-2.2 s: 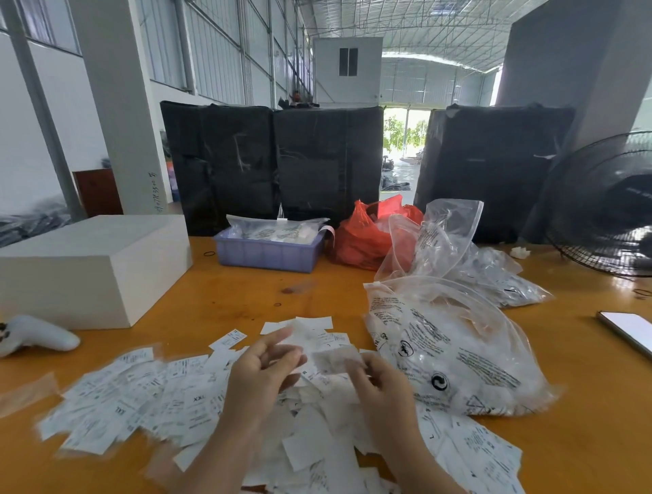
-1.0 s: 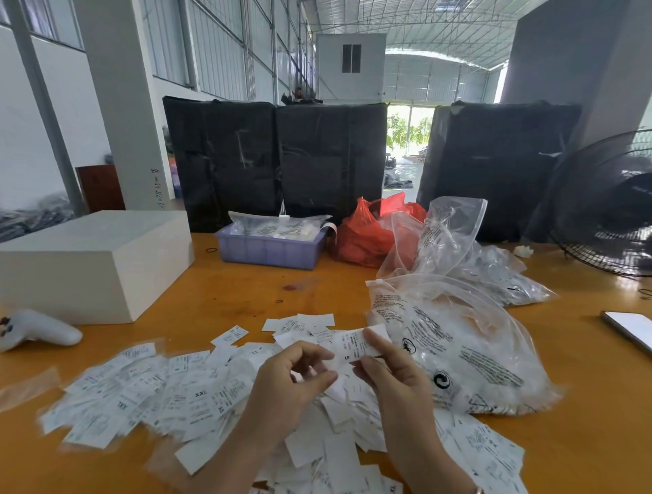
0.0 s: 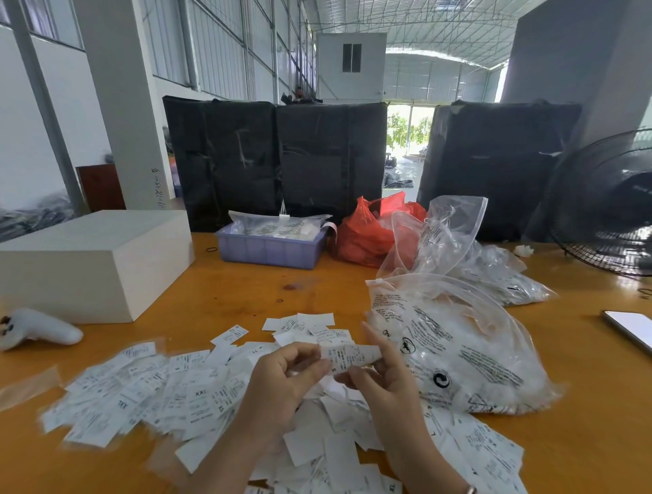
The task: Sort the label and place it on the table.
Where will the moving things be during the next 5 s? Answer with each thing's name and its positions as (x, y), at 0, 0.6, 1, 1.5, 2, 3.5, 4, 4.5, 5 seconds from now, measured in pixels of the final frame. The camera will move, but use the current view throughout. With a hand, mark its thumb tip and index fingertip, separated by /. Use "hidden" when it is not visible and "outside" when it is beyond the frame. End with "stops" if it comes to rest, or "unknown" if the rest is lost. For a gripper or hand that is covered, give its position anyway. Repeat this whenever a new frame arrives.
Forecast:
white printed label: (349, 358) (334, 360) (321, 384) hidden hidden hidden hidden hidden hidden
small clear plastic sleeve: (346, 358) (336, 359) (321, 382) hidden hidden hidden hidden hidden hidden
white printed label: hidden hidden hidden hidden hidden hidden (341, 378) (367, 346) (360, 350)
small clear plastic sleeve: hidden hidden hidden hidden hidden (270, 329) (300, 351) (331, 357) (336, 358)
left hand: (329, 361)/(325, 352) (331, 369)/(332, 360) (326, 364)/(333, 360) (247, 355)/(240, 337) (269, 350)/(266, 335) (266, 321)/(276, 329) (288, 334)/(294, 336) (321, 361)/(326, 356) (325, 364)/(330, 356)
right hand: (349, 369)/(356, 323) (355, 362)/(356, 340) (341, 373)/(324, 358) (437, 314)/(423, 296) (445, 329)/(438, 330) (334, 367)/(323, 354) (330, 374)/(312, 363) (363, 345)/(372, 319) (356, 349)/(362, 325)

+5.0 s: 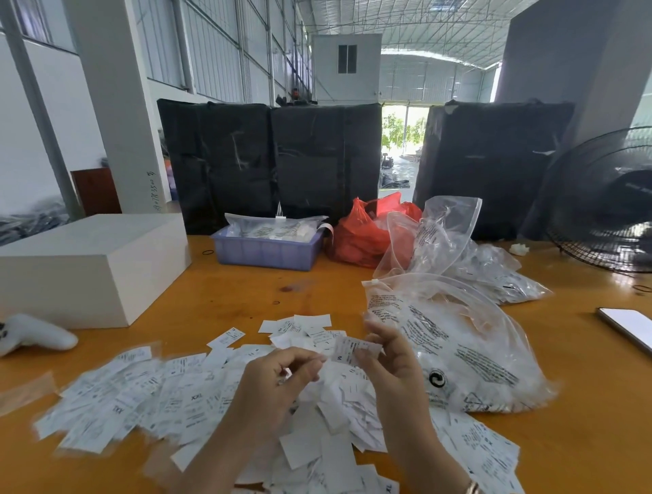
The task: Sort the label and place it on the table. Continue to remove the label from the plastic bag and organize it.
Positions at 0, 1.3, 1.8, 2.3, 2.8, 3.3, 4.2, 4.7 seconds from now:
white printed label: (356, 351) (359, 352) (360, 349) (342, 370) (333, 382) (317, 366) hidden hidden
small clear plastic sleeve: (331, 360) (333, 361) (332, 360) (329, 366) (326, 377) (319, 366) hidden hidden
left hand: (320, 365)/(326, 357) (313, 359)/(325, 357) (314, 358)/(325, 355) (313, 357)/(324, 355) (316, 365)/(323, 354) (319, 369)/(319, 348) (253, 363)/(244, 345) (260, 350)/(259, 336)
right hand: (352, 350)/(357, 326) (357, 351)/(360, 329) (360, 350)/(362, 331) (341, 368)/(339, 347) (336, 377)/(331, 351) (341, 370)/(338, 362) (440, 319)/(426, 306) (440, 326)/(435, 331)

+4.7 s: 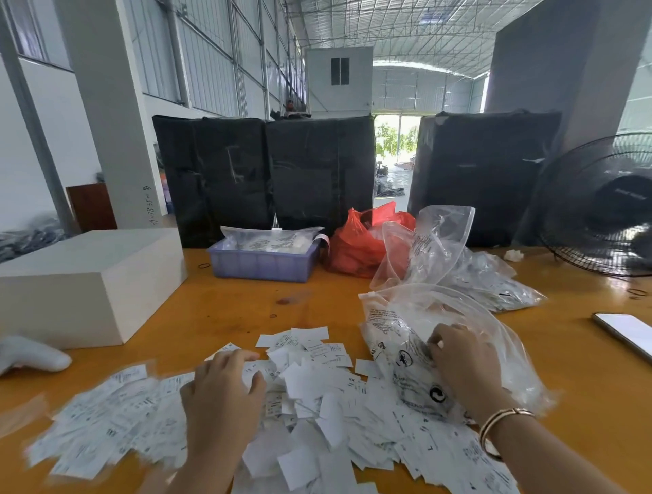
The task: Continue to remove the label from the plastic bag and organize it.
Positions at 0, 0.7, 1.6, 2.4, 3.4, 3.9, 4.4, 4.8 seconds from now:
white printed label: hidden hidden hidden (355, 367) (351, 359) (362, 375) (344, 378) (338, 383)
small clear plastic sleeve: hidden (329, 394) (281, 356) (294, 363) (298, 365) (302, 364) (316, 366) (321, 370)
left hand: (257, 367)/(256, 352) (313, 386)/(318, 342) (267, 350)/(266, 340) (286, 356)/(291, 362) (296, 355)/(296, 358) (293, 353)/(294, 355) (303, 359)/(299, 361) (307, 365)/(302, 366)
right hand: (437, 336)/(433, 341) (342, 379)/(338, 407) (310, 404)/(299, 372) (342, 376)/(344, 376) (346, 363)/(341, 374) (346, 370)/(348, 367) (332, 376)/(330, 383) (327, 390)/(323, 384)

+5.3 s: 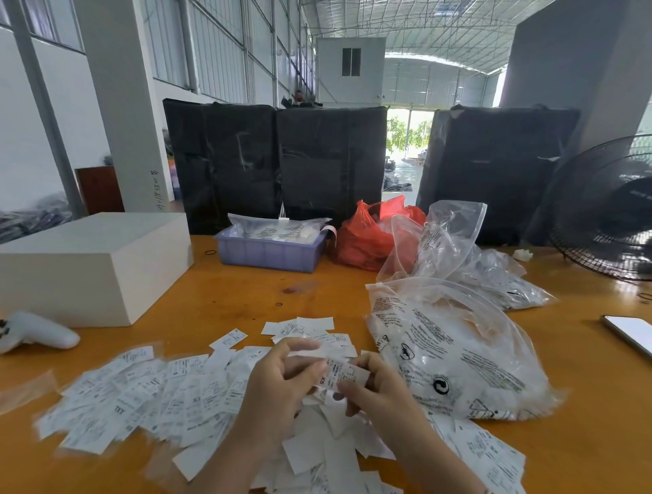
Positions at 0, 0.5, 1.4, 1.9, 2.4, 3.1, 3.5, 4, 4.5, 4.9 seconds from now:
white printed label: (341, 376) (316, 365) hidden hidden hidden hidden hidden hidden hidden hidden
small clear plastic sleeve: hidden hidden hidden hidden hidden hidden (327, 373) (332, 379) (292, 350) (297, 352)
left hand: (323, 362)/(318, 347) (331, 364)/(327, 354) (225, 366)/(194, 347) (314, 378)/(325, 371) (328, 388)/(339, 387) (326, 380)/(338, 374) (340, 378)/(340, 363) (323, 370)/(320, 378) (281, 332)/(292, 346) (292, 348)/(284, 346)
right hand: (335, 384)/(341, 376) (341, 370)/(343, 370) (367, 366)/(354, 358) (454, 304)/(437, 290) (441, 332)/(443, 338) (432, 292)/(428, 307) (327, 364)/(332, 385) (344, 360)/(340, 372) (310, 389)/(302, 373) (360, 353)/(353, 346)

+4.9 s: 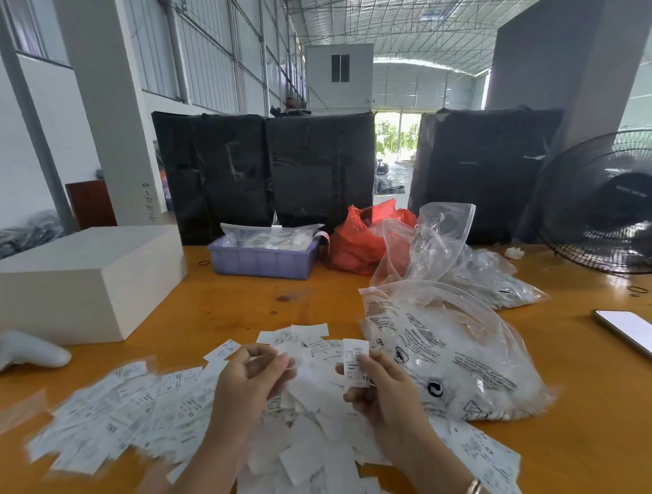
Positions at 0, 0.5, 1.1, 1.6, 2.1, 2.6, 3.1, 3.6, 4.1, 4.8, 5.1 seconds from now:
white printed label: (356, 362) (359, 357) (364, 352) (348, 350) (352, 357) (340, 363) (352, 351) (342, 360) (330, 378) (260, 373) hidden
small clear plastic sleeve: (290, 361) (313, 375) (315, 368) (329, 382) (329, 373) (329, 371) (332, 364) (332, 365) (330, 378) (260, 373) hidden
left hand: (285, 357)/(278, 355) (324, 377)/(311, 356) (312, 370)/(307, 370) (335, 392)/(325, 391) (326, 385)/(316, 385) (322, 383)/(318, 385) (315, 375)/(314, 379) (316, 377)/(311, 378) (324, 380)/(324, 381) (258, 347)/(259, 354) (247, 368)/(243, 357)
right hand: (353, 359)/(346, 353) (318, 377)/(313, 390) (353, 366)/(368, 326) (345, 363)/(339, 357) (345, 363)/(348, 363) (338, 365)/(336, 368) (354, 354)/(350, 357) (344, 363)/(344, 365) (329, 376)/(329, 370) (367, 345)/(362, 337) (442, 328)/(430, 313)

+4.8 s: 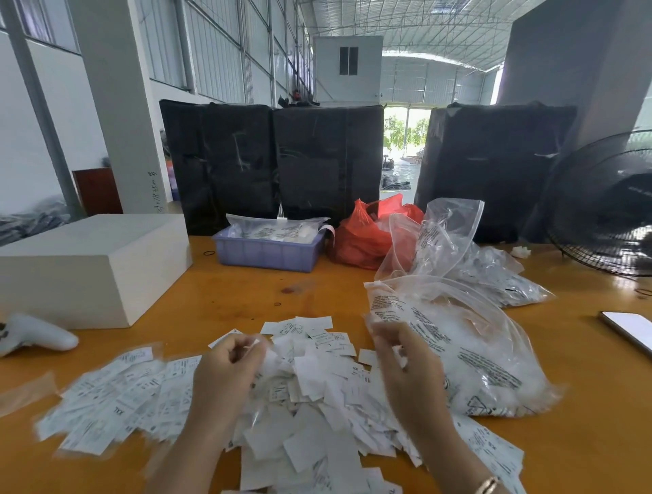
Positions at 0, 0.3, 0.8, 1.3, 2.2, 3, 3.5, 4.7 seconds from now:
white printed label: hidden hidden hidden hidden hidden (337, 363) (348, 362) (367, 352)
small clear plastic sleeve: hidden hidden hidden hidden (321, 356) (275, 355) (298, 347) (331, 359)
left hand: (263, 337)/(264, 343) (252, 357)/(247, 346) (279, 354)/(281, 350) (294, 360)/(300, 359) (305, 354)/(304, 354) (278, 343)/(281, 331) (289, 347)/(298, 331) (318, 361)/(322, 354)
right hand: (372, 338)/(367, 330) (447, 324)/(435, 309) (440, 331)/(440, 335) (441, 315)/(436, 317) (347, 352)/(339, 345) (349, 354)/(337, 365) (350, 366)/(348, 351) (372, 351)/(369, 356)

